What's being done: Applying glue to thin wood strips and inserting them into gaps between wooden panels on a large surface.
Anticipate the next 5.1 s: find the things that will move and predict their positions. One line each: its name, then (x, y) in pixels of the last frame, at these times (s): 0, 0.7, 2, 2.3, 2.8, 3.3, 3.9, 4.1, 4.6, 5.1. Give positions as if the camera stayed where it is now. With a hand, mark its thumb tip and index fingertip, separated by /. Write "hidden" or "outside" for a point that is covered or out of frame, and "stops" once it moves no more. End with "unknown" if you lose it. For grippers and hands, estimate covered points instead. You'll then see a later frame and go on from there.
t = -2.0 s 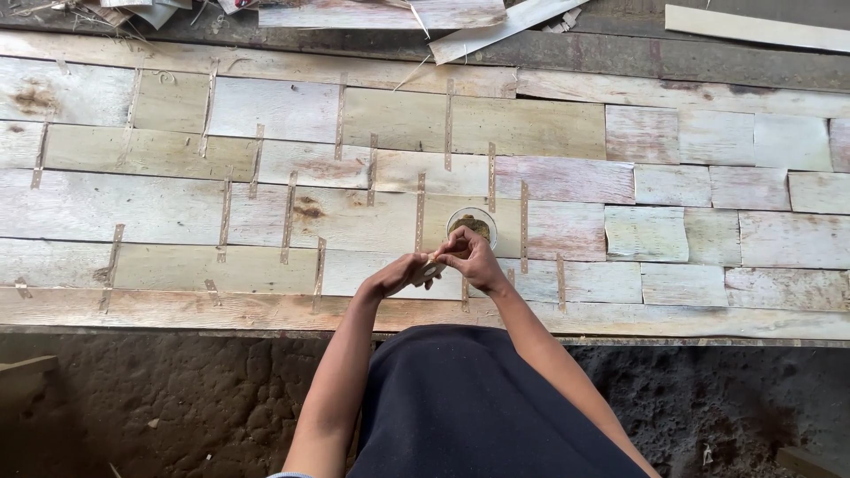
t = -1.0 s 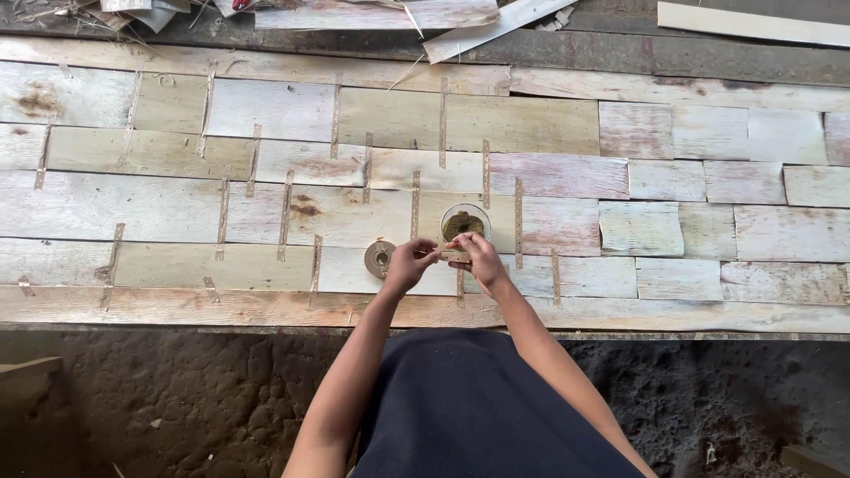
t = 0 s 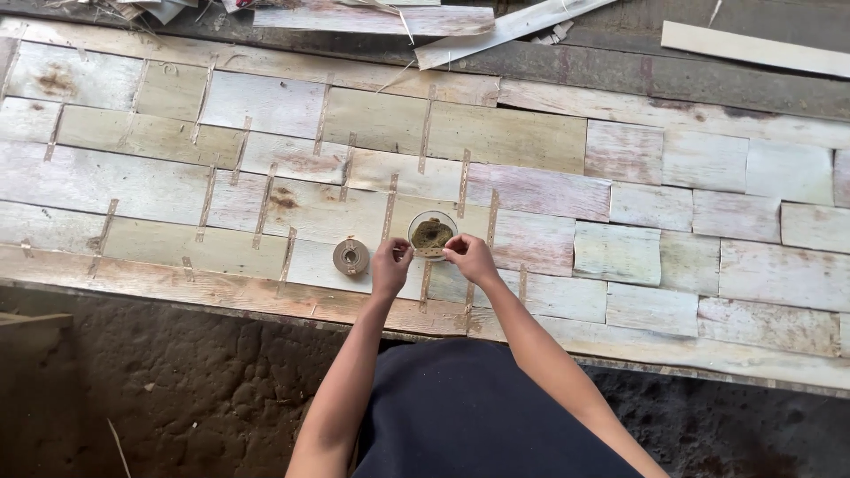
short perforated tape strip: (428, 252) (435, 235) (439, 235) (436, 238) (431, 233) (487, 171) (520, 140) (517, 137) (518, 136) (507, 82)
left hand: (412, 251)/(409, 245) (441, 275)/(433, 246) (433, 275)/(430, 241) (429, 274)/(432, 243) (439, 259)/(430, 231) (434, 176)/(436, 167) (492, 93)/(495, 94) (494, 91)/(495, 92) (507, 65)/(506, 65) (470, 105)/(489, 85)
right hand: (444, 252)/(445, 246) (446, 230)/(438, 222) (444, 238)/(447, 236) (439, 238)/(445, 239) (438, 231)/(437, 235) (503, 171)/(502, 173) (538, 134)/(532, 142) (537, 133)/(531, 140) (532, 132)/(528, 138) (526, 82)/(516, 90)

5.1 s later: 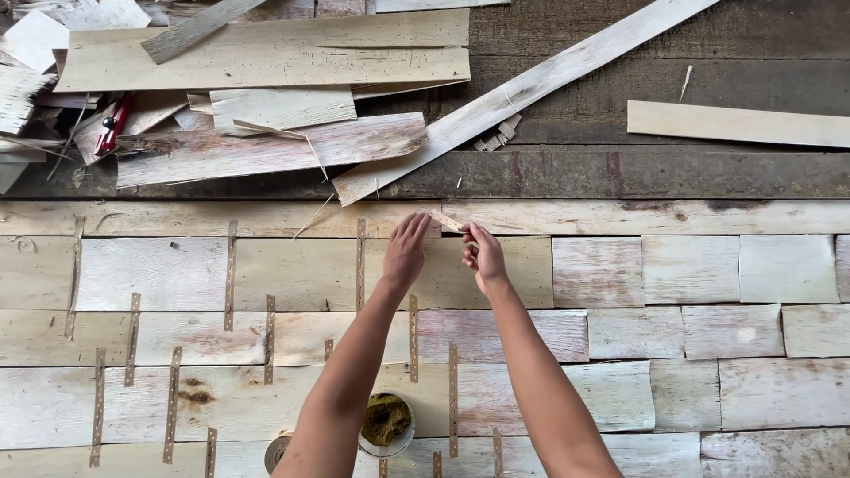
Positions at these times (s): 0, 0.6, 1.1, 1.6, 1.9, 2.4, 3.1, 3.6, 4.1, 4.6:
short perforated tape strip: (449, 222) (447, 218) (449, 222) (450, 222) (448, 223) (458, 227) (456, 227) (459, 270) (470, 360) (464, 373)
left hand: (409, 242)/(429, 216) (412, 246)/(428, 208) (415, 247)/(437, 212) (413, 247)/(438, 213) (415, 244)/(437, 213) (419, 247)/(446, 217) (436, 256)/(452, 224) (450, 251)/(456, 220) (441, 253)/(464, 229) (392, 329)/(386, 331)
right hand: (472, 223)/(461, 229) (462, 220)/(456, 224) (463, 227)/(459, 228) (461, 228)/(459, 227) (462, 229)/(460, 227) (472, 230)/(468, 228) (466, 252)/(464, 218) (456, 270)/(454, 267) (462, 359)/(462, 352) (462, 370)/(463, 363)

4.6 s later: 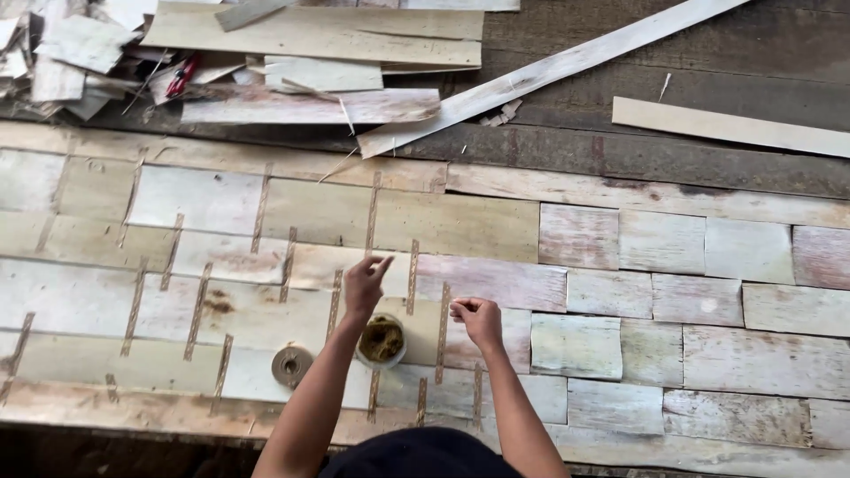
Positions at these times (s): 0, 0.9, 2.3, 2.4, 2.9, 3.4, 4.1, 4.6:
roll of brown paper tape: (292, 366) (290, 369) (309, 370) (310, 369) (314, 377) stops
short perforated tape strip: (454, 308) (389, 370) hidden hidden hidden hidden hidden hidden
left hand: (395, 260)/(390, 263) (295, 397)/(282, 361) (317, 402)/(318, 345) (316, 401)/(318, 346) (312, 399)/(322, 368) (317, 390)/(326, 360) (316, 387)/(323, 356) (316, 391)/(328, 363)
right hand: (452, 305)/(454, 300) (388, 368)/(393, 369) (306, 387)/(309, 360) (307, 386)/(312, 361) (319, 380)/(321, 364) (312, 391)/(325, 362) (332, 377)/(331, 366) (315, 387)/(322, 364)

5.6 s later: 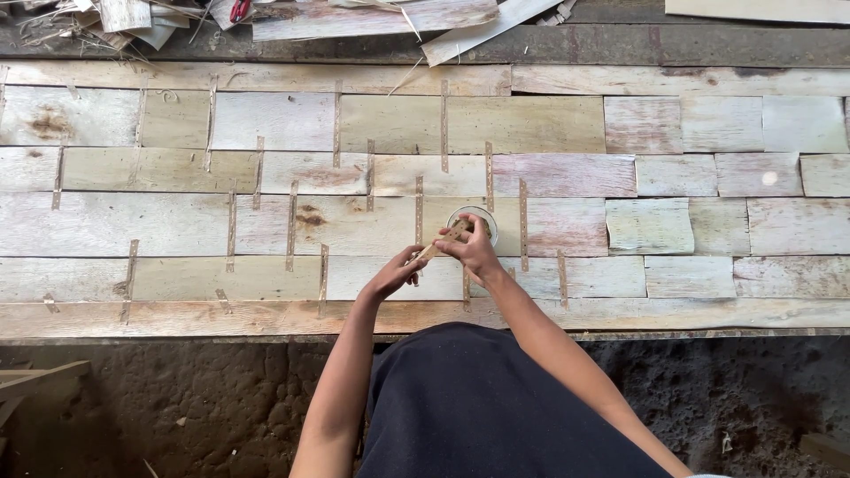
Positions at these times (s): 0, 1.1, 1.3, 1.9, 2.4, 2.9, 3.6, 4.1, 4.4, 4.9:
roll of brown paper tape: (414, 263) (414, 258) (414, 259) (413, 260) (404, 260) (386, 254) (368, 261) stops
long perforated tape strip: hidden hidden hidden hidden (416, 239) (439, 239) (409, 259) (419, 248) (439, 239) (457, 239)
left hand: (427, 260)/(425, 250) (432, 261)/(426, 246) (429, 255)/(426, 247) (423, 253)/(425, 248) (416, 255)/(416, 253) (389, 251)/(387, 244) (414, 246)/(413, 252) (410, 233)/(407, 225) (420, 227)/(413, 223) (446, 248)/(431, 254)
right hand: (436, 244)/(461, 216) (427, 258)/(428, 246) (430, 255)/(428, 247) (426, 252)/(428, 244) (416, 256)/(415, 252) (420, 246)/(422, 240) (401, 278)/(407, 273) (430, 273)/(430, 268) (465, 251)/(467, 249) (477, 235)/(478, 232)

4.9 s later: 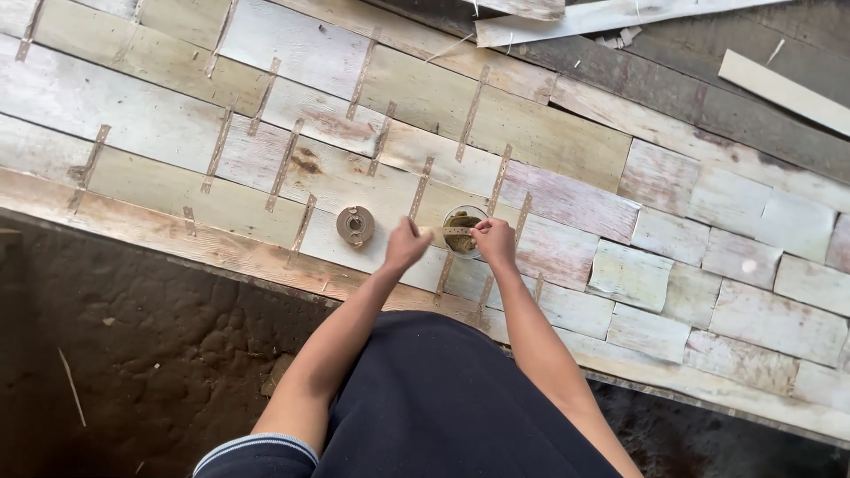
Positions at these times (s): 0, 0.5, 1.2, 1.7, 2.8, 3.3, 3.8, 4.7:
long perforated tape strip: (450, 231) (446, 223) (448, 227) (446, 231) (447, 233) (449, 230) (471, 247) (512, 233)
left hand: (437, 237)/(420, 237) (448, 239)/(442, 240) (463, 267)/(474, 243) (462, 280)/(471, 237) (457, 275)/(474, 238) (450, 270)/(469, 229) (447, 268)/(468, 227) (464, 267)/(477, 225)
right hand: (472, 233)/(474, 231) (475, 235)/(473, 233) (469, 240)/(477, 244) (478, 246)/(474, 246) (477, 246)/(471, 253) (471, 250)/(469, 253) (482, 255)/(480, 254) (544, 250)/(539, 251)

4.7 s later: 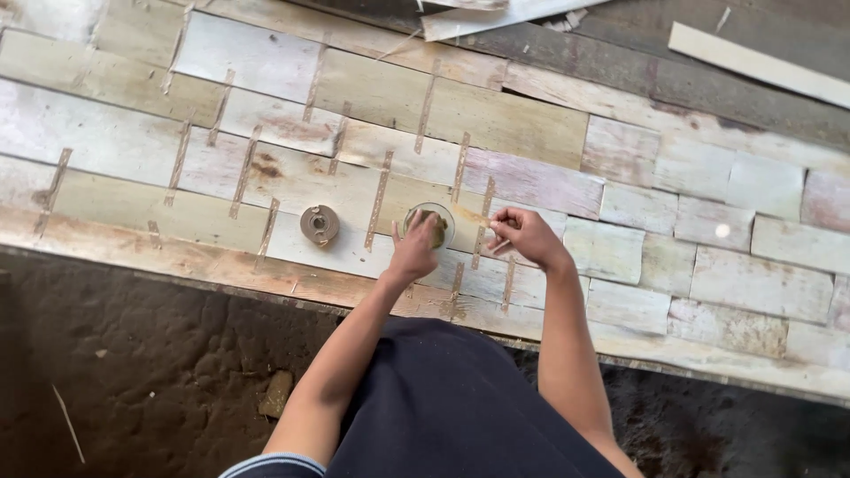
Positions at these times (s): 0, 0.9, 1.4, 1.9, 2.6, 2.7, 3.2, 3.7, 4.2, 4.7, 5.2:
long perforated tape strip: (466, 215) (510, 218) (518, 200) (518, 184) (528, 173) (528, 174) (516, 178) (513, 152) (504, 123) (499, 106) (500, 103)
left hand: (428, 255)/(437, 213) (491, 226)/(499, 204) (510, 205)/(499, 173) (516, 190)/(499, 160) (498, 196)/(497, 181) (496, 199)/(495, 183) (498, 203)/(496, 182) (498, 191)/(486, 168) (495, 155)/(482, 140) (495, 129)/(483, 119) (492, 130)/(485, 123)
right hand: (493, 225)/(489, 227) (520, 210)/(521, 231) (542, 186)/(538, 186) (527, 185)/(524, 181) (541, 169)/(538, 168) (541, 169)/(539, 167) (540, 167)/(537, 165) (531, 127)/(530, 125) (512, 97)/(513, 96) (507, 83)/(507, 82) (505, 79)/(506, 77)

